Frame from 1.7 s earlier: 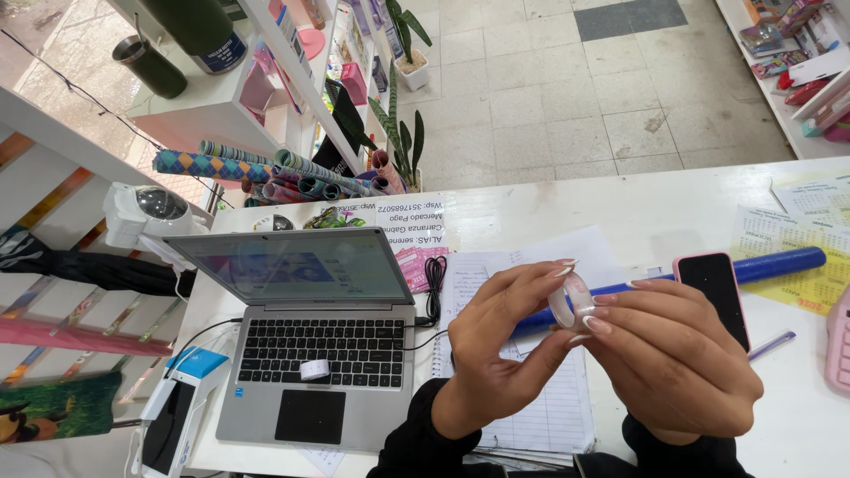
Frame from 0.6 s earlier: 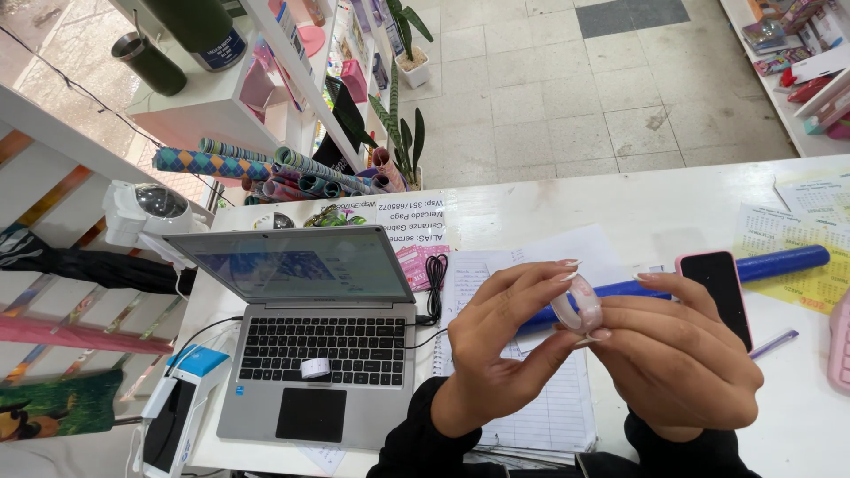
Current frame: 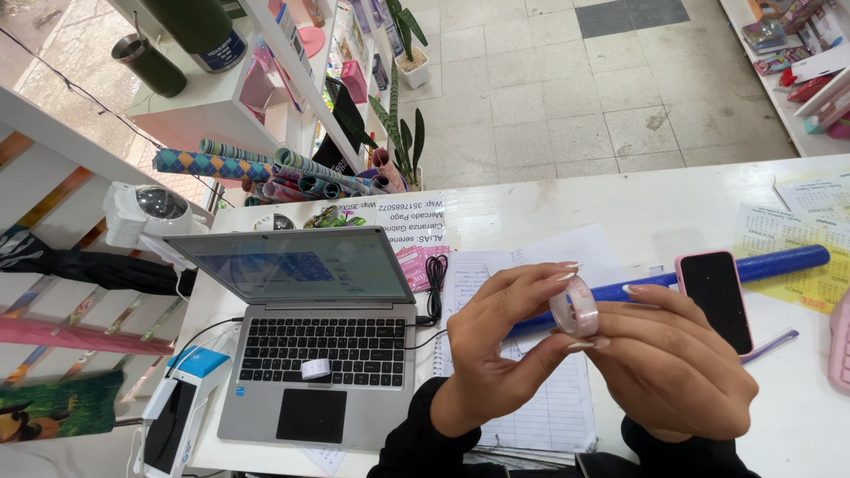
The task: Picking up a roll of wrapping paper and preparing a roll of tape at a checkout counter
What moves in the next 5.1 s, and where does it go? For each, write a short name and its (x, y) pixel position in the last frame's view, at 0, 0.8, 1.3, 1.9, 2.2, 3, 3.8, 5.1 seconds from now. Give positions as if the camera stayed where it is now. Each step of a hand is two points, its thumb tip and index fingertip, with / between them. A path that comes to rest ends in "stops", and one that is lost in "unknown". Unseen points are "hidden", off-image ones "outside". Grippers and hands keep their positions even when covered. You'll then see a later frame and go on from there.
left hand: (576, 334)/(561, 281) (577, 337)/(563, 280) (576, 337)/(563, 281) (580, 328)/(566, 277) (581, 335)/(571, 279) (582, 333)/(567, 274) (573, 319)/(560, 264) (592, 331)/(583, 274)
right hand: (579, 333)/(596, 343) (582, 329)/(606, 327) (582, 328)/(620, 335) (578, 311)/(586, 317) (580, 315)/(603, 330) (579, 315)/(595, 315) (591, 328)/(595, 309) (613, 314)/(612, 309)

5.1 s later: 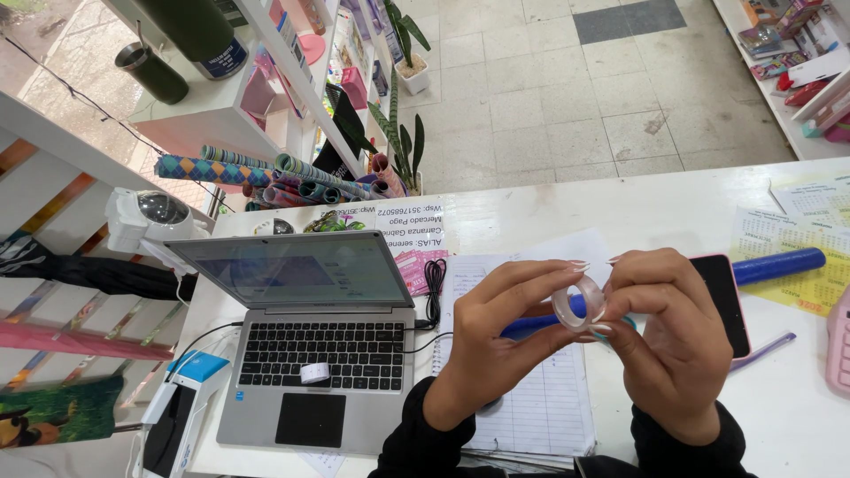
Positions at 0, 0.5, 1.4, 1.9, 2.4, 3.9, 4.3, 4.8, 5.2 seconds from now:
small roll of clear tape: (576, 301) (564, 288) (576, 292) (567, 282) (576, 306) (566, 301) (630, 359) (689, 355) (720, 340)
left hand: (586, 331)/(577, 275) (577, 315)/(553, 260) (588, 319)/(565, 266) (584, 310)/(558, 240) (598, 323)/(582, 286) (564, 287)/(566, 282) (613, 332)/(630, 334) (680, 366)/(689, 329) (698, 305)/(694, 304)
right hand: (607, 315)/(607, 310) (610, 313)/(629, 285) (604, 296)/(604, 297) (596, 296)/(597, 300) (598, 289)/(632, 282) (561, 306)/(561, 279) (630, 349)/(615, 364) (683, 357)/(665, 357) (694, 326)/(694, 312)

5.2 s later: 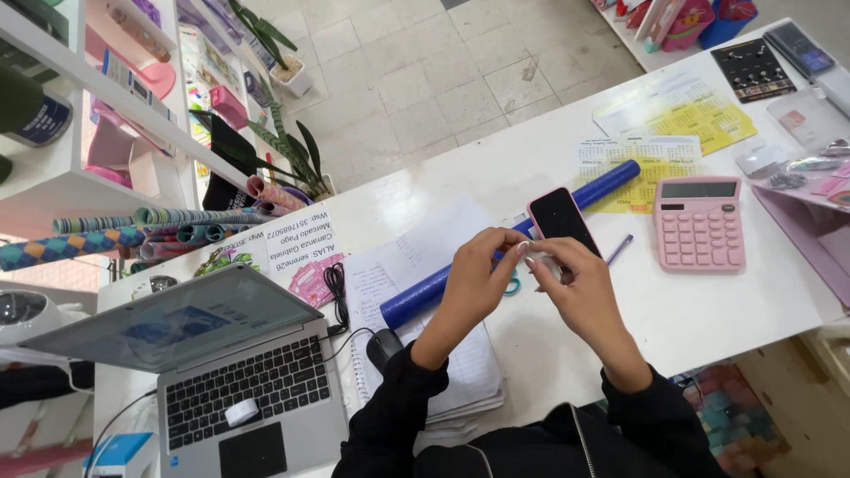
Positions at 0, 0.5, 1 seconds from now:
small roll of clear tape: (550, 267) (540, 283) (548, 269)
left hand: (524, 245)/(525, 244) (506, 242)/(505, 227) (532, 243)/(516, 198)
right hand: (531, 262)/(530, 250) (529, 282)/(526, 277) (546, 252)/(564, 212)

